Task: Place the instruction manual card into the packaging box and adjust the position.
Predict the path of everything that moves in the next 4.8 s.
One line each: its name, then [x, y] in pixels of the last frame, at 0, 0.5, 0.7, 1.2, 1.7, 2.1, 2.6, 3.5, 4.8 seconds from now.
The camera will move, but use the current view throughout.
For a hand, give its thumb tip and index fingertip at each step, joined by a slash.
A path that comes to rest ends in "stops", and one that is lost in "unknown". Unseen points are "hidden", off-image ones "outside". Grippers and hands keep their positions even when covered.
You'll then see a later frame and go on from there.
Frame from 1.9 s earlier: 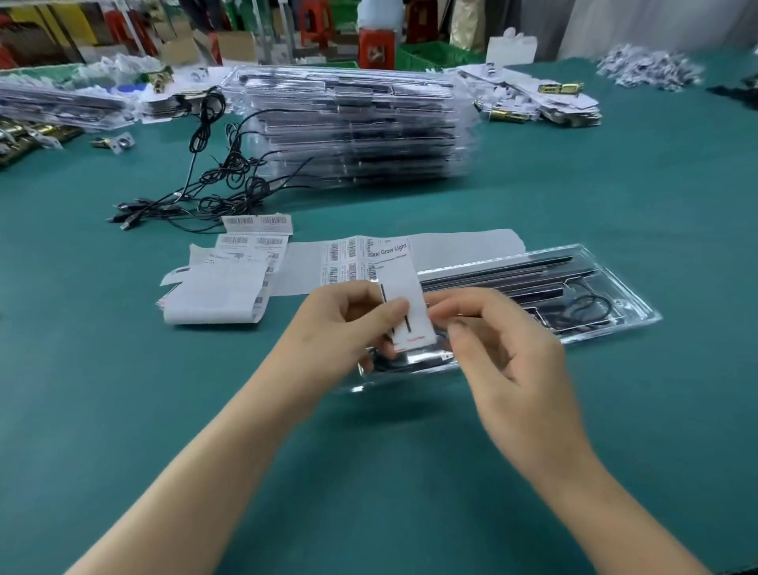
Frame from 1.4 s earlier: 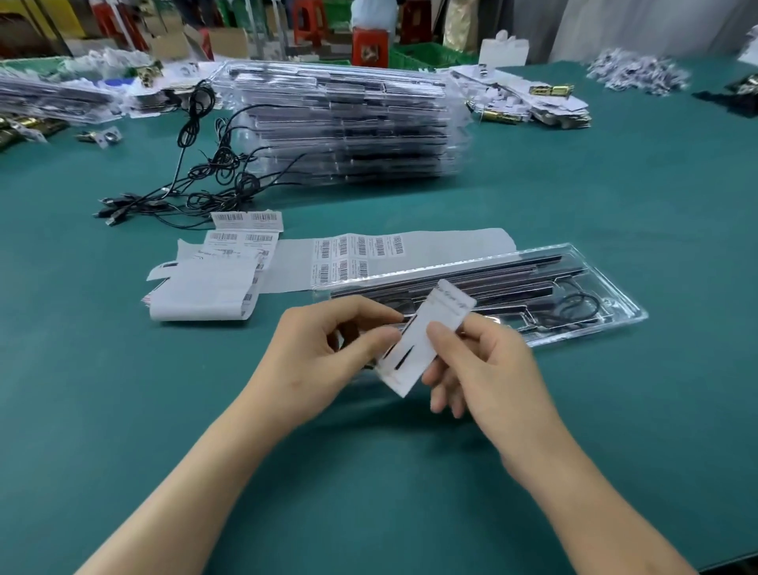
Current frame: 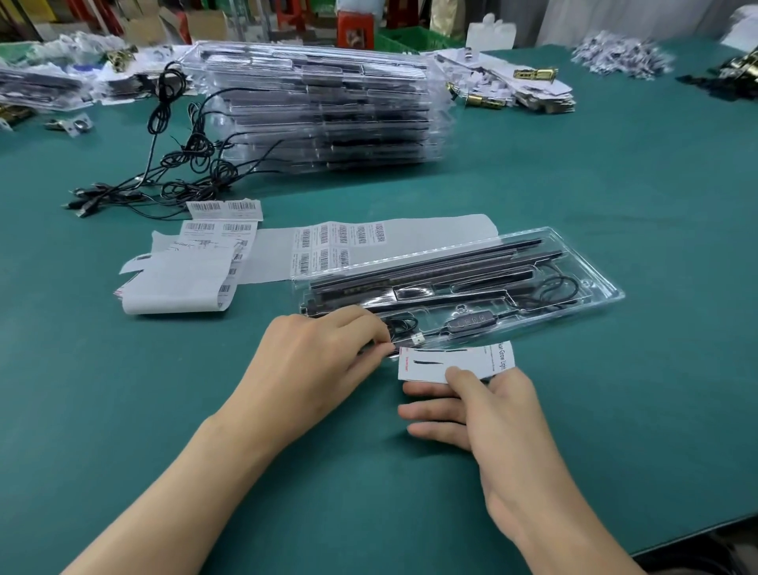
white instruction manual card: [456, 362] [442, 365] [440, 362] [426, 356] [426, 359] [438, 353] [451, 356] [418, 357] [405, 361]
clear plastic blister box with grow light: [456, 292] [456, 292] [456, 292] [456, 292] [456, 292] [456, 292] [456, 292] [456, 292] [438, 294]
left hand: [386, 338]/[376, 343] [385, 335]/[376, 340] [386, 334]/[376, 337] [382, 332]/[375, 336] [384, 329]/[380, 334] [382, 327]/[377, 335] [384, 327]/[378, 334] [370, 366]/[370, 330] [348, 342]/[344, 351]
right hand: [451, 371]/[426, 364] [438, 379]/[420, 357] [440, 381]/[428, 358] [406, 371]/[406, 339] [399, 364]/[381, 348] [417, 358]/[397, 348] [408, 369]/[406, 357] [380, 361]/[376, 367] [361, 363]/[368, 367]

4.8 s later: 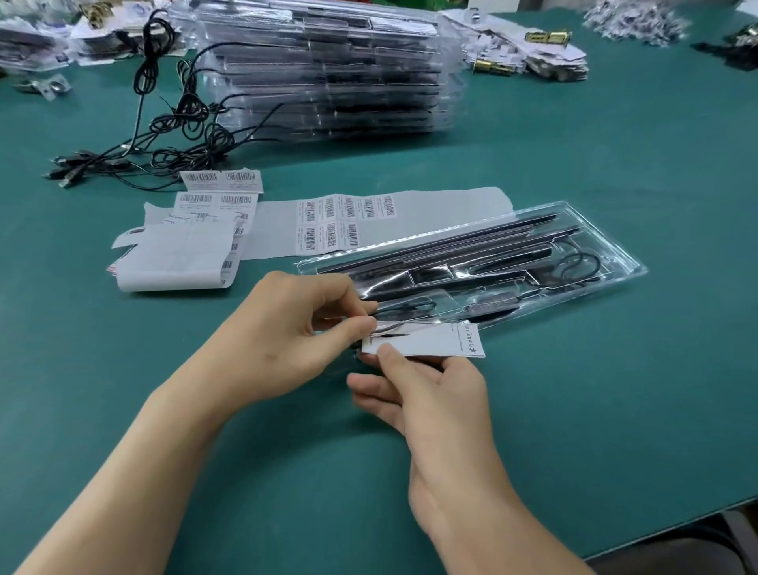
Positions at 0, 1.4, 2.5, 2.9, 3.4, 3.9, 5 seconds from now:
white instruction manual card: [424, 340] [386, 351] [410, 335] [422, 343] [479, 312] [417, 383] [402, 353]
left hand: [363, 321]/[360, 331] [369, 316]/[361, 323] [372, 349]/[355, 334] [364, 382]/[353, 357] [327, 375]/[323, 369] [315, 342]/[320, 338] [311, 329]/[321, 340]
right hand: [379, 343]/[384, 347] [366, 379]/[361, 367] [424, 354]/[407, 355] [434, 364]/[413, 349] [461, 349]/[454, 372] [361, 380]/[368, 398] [371, 347]/[357, 346]

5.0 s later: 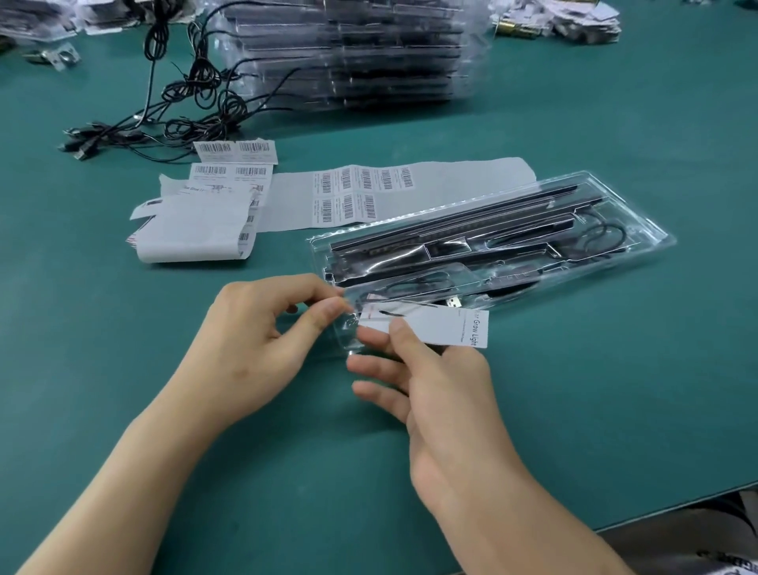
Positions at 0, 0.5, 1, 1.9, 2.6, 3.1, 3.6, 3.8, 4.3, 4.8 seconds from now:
white instruction manual card: [424, 325] [436, 328] [437, 326] [507, 320] [472, 308] [471, 313] [490, 315] [473, 314] [450, 307] [439, 317]
left hand: [332, 300]/[341, 311] [334, 303]/[344, 315] [337, 304]/[342, 317] [333, 305]/[342, 322] [338, 325]/[349, 333] [385, 342]/[371, 313] [393, 303]/[398, 300] [388, 300]/[396, 301] [387, 301]/[395, 303] [386, 308]/[386, 303]
right hand: [392, 318]/[378, 317] [403, 330]/[389, 327] [405, 326]/[390, 330] [468, 316]/[451, 319] [444, 313]/[426, 334] [441, 314]/[427, 334] [455, 320]/[441, 333] [440, 320]/[430, 337] [425, 311]/[413, 333] [453, 325]/[447, 354]

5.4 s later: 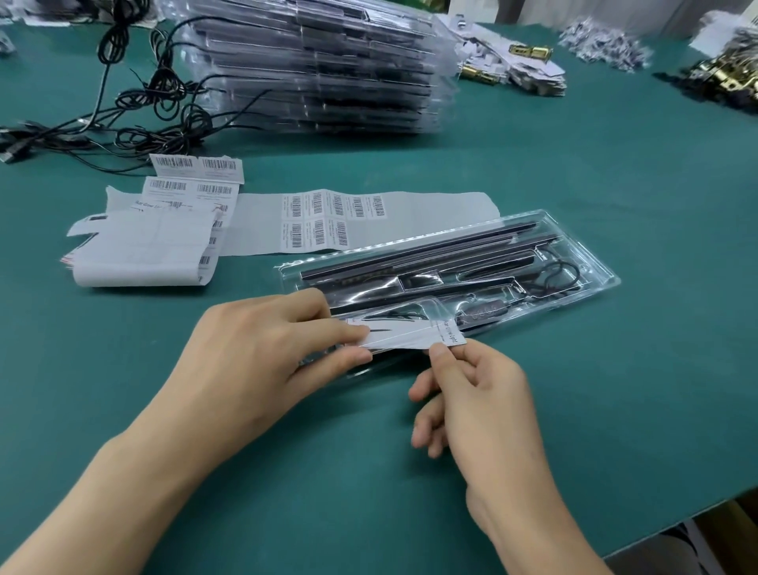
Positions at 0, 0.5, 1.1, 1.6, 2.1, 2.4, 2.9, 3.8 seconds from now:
white instruction manual card: [403, 333] [403, 333] [388, 322] [383, 331] [378, 333] [383, 327] [372, 307] [367, 300]
clear plastic blister box with grow light: [450, 285] [451, 285] [452, 284] [454, 288] [456, 289] [458, 289] [471, 272] [460, 265]
left hand: [362, 349]/[361, 343] [364, 346]/[360, 344] [363, 345]/[367, 339] [360, 398]/[365, 344] [337, 349]/[288, 364] [331, 343]/[294, 362] [325, 316]/[330, 317] [305, 313]/[305, 304]
right hand: [436, 349]/[427, 374] [440, 345]/[461, 342] [420, 395]/[414, 338] [395, 386]/[386, 339] [379, 385]/[359, 345] [374, 384]/[355, 347] [380, 323]/[360, 309] [326, 312]/[332, 234]

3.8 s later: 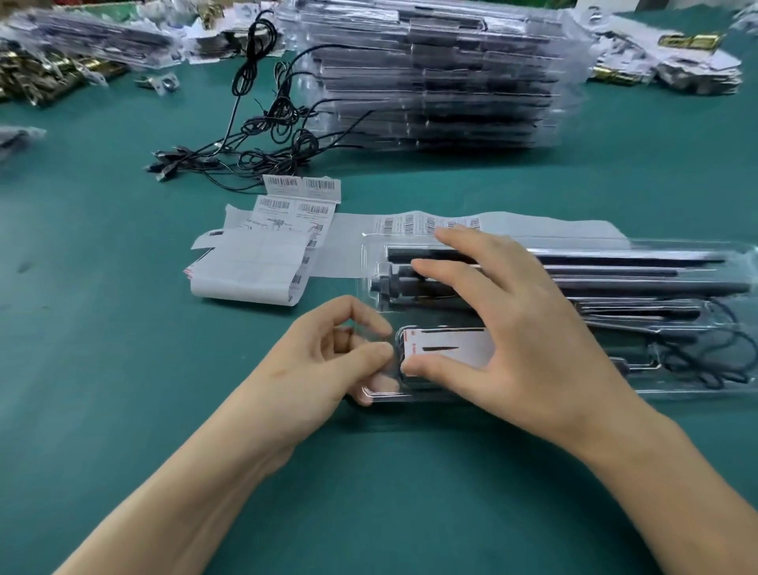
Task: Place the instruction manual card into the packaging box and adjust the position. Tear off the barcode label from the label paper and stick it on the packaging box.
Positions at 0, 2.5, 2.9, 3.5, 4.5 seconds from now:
clear plastic blister box with grow light: [574, 320] hidden hidden [622, 355] [541, 379]
long white label backing paper strip: [385, 237] [385, 237] [385, 237] [385, 237] [400, 243]
left hand: [384, 350]/[385, 341] [388, 331]/[424, 307] [478, 458]/[416, 245] [402, 409]/[490, 370] [448, 370]/[456, 344]

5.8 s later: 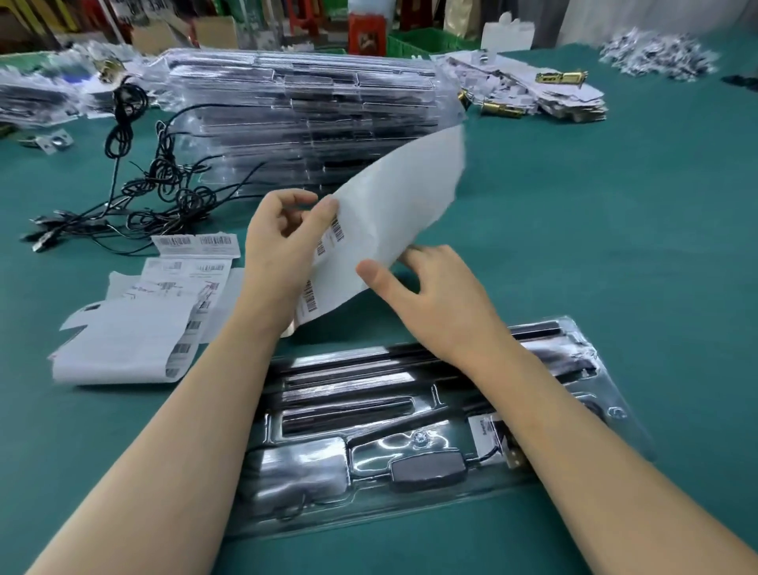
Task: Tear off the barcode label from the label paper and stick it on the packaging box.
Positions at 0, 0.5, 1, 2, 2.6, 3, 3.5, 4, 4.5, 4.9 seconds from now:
long white label backing paper strip: [332, 267] [328, 277] [331, 285] [307, 289] stops
small white barcode label: [335, 231] [364, 242] [363, 248] [295, 181] [284, 336] [288, 383] [306, 474] [284, 472] [305, 363] [293, 365]
left hand: [330, 202]/[317, 202] [330, 214]/[332, 210] [388, 265]/[368, 247] [278, 172]/[291, 186] [259, 323]/[261, 325] [253, 367]/[260, 363] [285, 426]/[275, 357] [292, 415]/[270, 354] [272, 365]/[286, 379] [271, 366]/[266, 384]
right hand: [360, 262]/[369, 273] [399, 256]/[390, 245] [401, 250]/[385, 247] [402, 257]/[412, 243] [485, 181]/[454, 208] [318, 349]/[299, 370] [275, 434]/[262, 434] [280, 444]/[281, 423] [330, 353]/[338, 332] [318, 353]/[325, 328]

